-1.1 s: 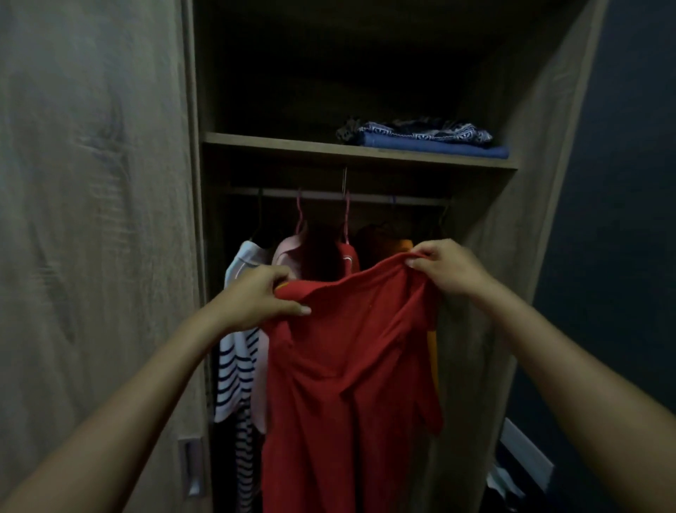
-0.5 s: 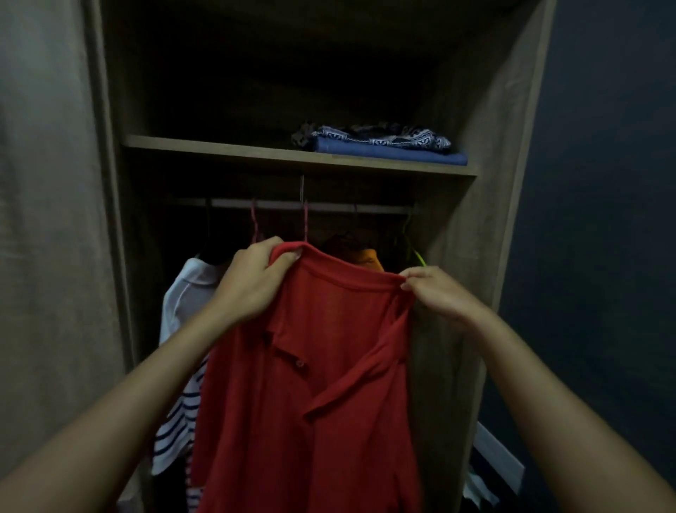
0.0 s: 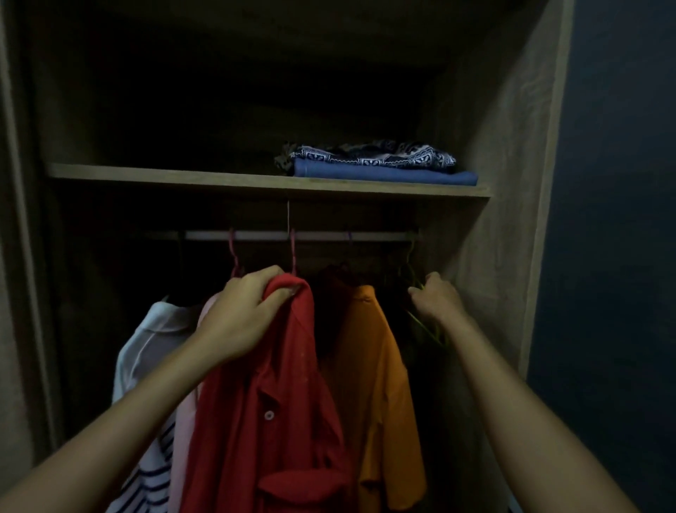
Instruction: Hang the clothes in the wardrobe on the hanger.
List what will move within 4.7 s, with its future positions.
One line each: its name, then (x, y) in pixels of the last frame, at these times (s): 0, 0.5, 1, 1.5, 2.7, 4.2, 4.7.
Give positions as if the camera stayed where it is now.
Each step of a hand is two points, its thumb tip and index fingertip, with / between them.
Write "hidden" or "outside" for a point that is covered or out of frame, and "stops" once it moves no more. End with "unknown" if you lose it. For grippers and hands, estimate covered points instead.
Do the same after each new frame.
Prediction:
red polo shirt: (272, 407) (287, 384) (282, 407) outside outside outside outside
lime green plastic hanger: (420, 301) (406, 298) (408, 309) (402, 394) (291, 453) (316, 435) (410, 397)
left hand: (294, 285)/(294, 296) (286, 289)/(286, 298) (293, 301)/(291, 307) (271, 349)/(277, 358) (104, 406)/(136, 410) (233, 437)/(229, 453) (370, 463)/(362, 453)
right hand: (411, 287)/(428, 281) (396, 278)/(395, 287) (400, 258)/(394, 278) (380, 339)/(377, 348) (370, 368)/(347, 412) (383, 387)/(372, 392) (371, 421)/(363, 425)

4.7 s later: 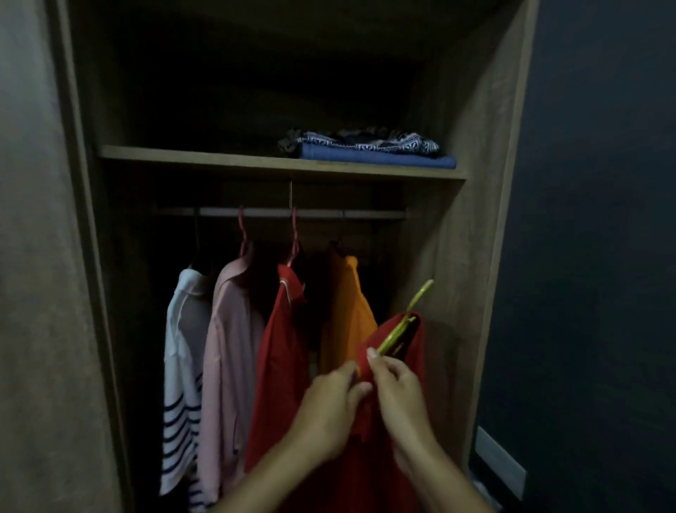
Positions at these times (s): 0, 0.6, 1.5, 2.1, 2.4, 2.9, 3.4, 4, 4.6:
red polo shirt: (375, 434) (408, 353) (383, 356) (379, 353) (405, 366) stops
lime green plastic hanger: (399, 330) (403, 266) (378, 252) (375, 246) (375, 246) (375, 246) (375, 246) hidden hidden
wooden sliding wardrobe door: (44, 286) (44, 286) (44, 286) (44, 286) (44, 286) outside outside (138, 284) (278, 279)
left hand: (368, 380)/(362, 376) (374, 283)/(363, 253) (335, 314)/(339, 261) (315, 365)/(320, 301) (278, 354)/(278, 306) (66, 384)/(46, 306) (124, 378)/(100, 302) (232, 334)/(224, 279) (337, 320)/(335, 279)
right hand: (369, 351)/(362, 358) (402, 293)/(394, 298) (379, 287)/(389, 260) (392, 364)/(394, 321) (345, 360)/(379, 330) (160, 418)/(209, 373) (139, 444)/(185, 395) (212, 417)/(256, 383) (330, 397)/(362, 366)

